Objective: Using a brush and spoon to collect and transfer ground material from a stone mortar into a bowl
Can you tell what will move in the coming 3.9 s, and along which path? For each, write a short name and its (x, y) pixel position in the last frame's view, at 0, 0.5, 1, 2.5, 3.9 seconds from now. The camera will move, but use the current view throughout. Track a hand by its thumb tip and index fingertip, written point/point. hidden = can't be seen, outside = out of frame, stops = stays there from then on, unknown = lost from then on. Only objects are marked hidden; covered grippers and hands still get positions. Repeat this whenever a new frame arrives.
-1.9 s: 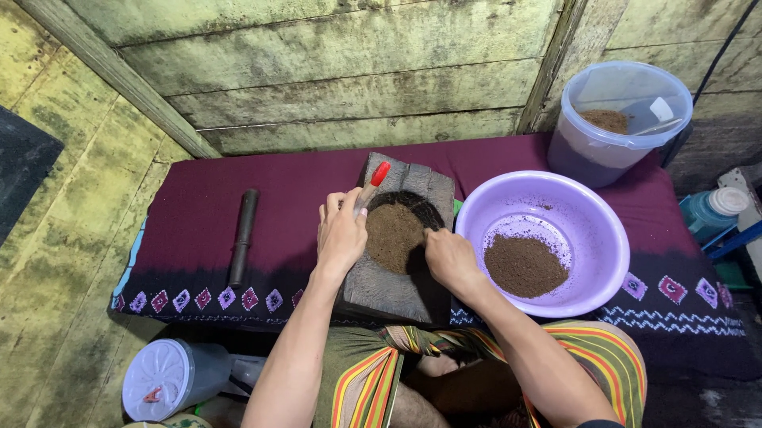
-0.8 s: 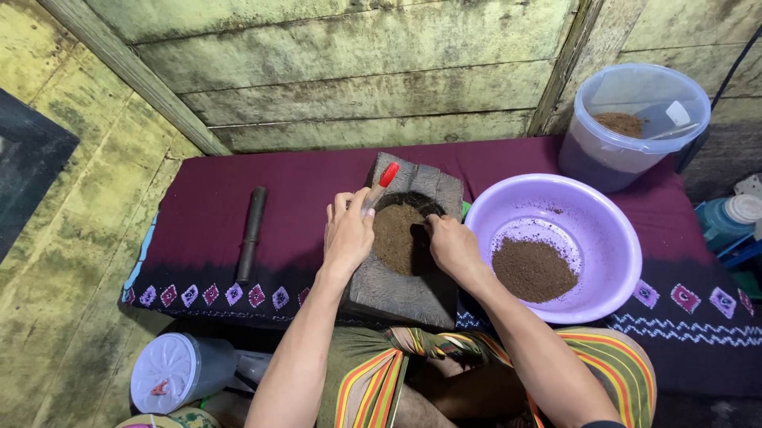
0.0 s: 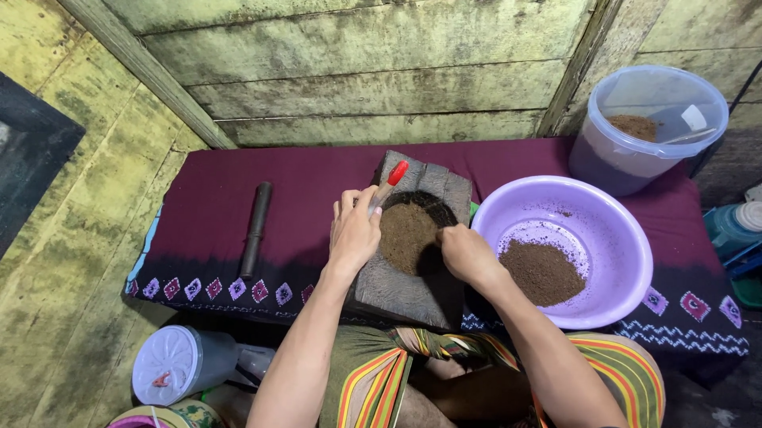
small metal spoon: (436, 240) (428, 220) (424, 212) (427, 238) (421, 231)
right hand: (451, 244)/(444, 249) (442, 229)/(435, 224) (441, 220)/(429, 215) (437, 247)/(428, 246) (435, 238)/(423, 233)

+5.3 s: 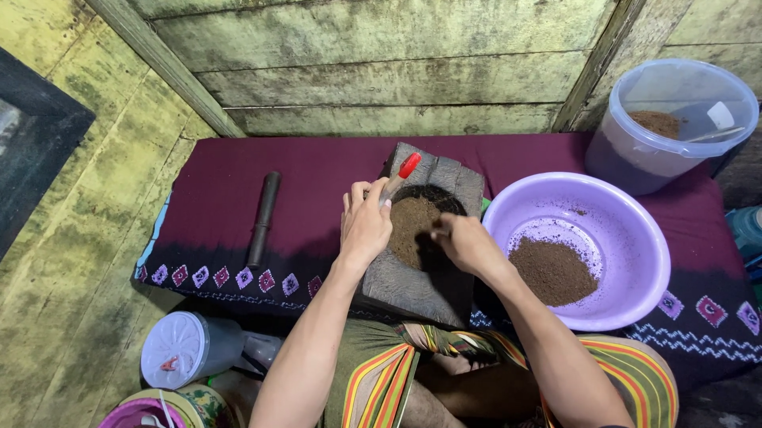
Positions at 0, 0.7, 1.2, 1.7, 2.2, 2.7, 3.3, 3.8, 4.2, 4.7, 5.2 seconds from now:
small metal spoon: (433, 232) (435, 209) (433, 215) (437, 227) (438, 237) (440, 222) (420, 224) (420, 214) (430, 215) (425, 242) (421, 212)
right hand: (438, 238)/(434, 229) (441, 215)/(436, 205) (441, 222)/(436, 216) (444, 228)/(441, 226) (451, 244)/(446, 239) (447, 232)/(444, 228) (427, 233)/(423, 225) (427, 217)/(423, 210) (432, 220)/(428, 210) (437, 246)/(425, 241) (440, 223)/(424, 207)

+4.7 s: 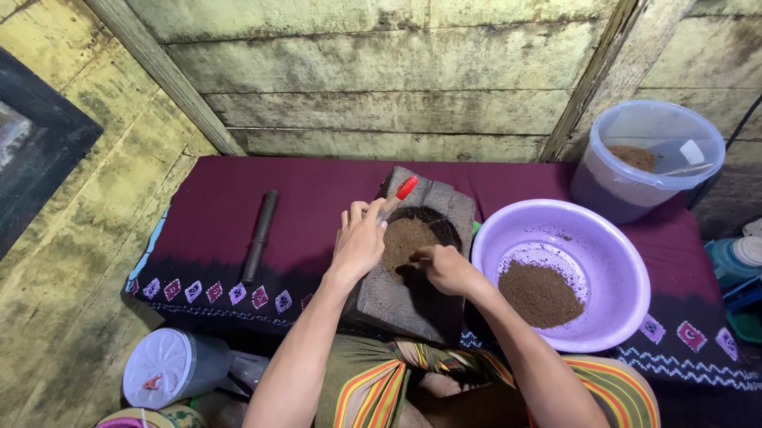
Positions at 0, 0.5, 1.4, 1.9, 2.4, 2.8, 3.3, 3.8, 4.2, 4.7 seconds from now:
small metal spoon: (414, 263) (410, 234) (415, 263) (407, 235) (411, 231) (411, 260) (408, 263) (409, 256) (419, 250) (417, 232)
right hand: (426, 267)/(414, 262) (428, 245)/(414, 230) (426, 264)/(422, 264) (421, 245)/(409, 232) (422, 234)/(413, 224) (421, 260)/(425, 260) (414, 267)/(414, 262) (414, 260)/(418, 255) (427, 255)/(427, 254) (417, 236)/(417, 234)

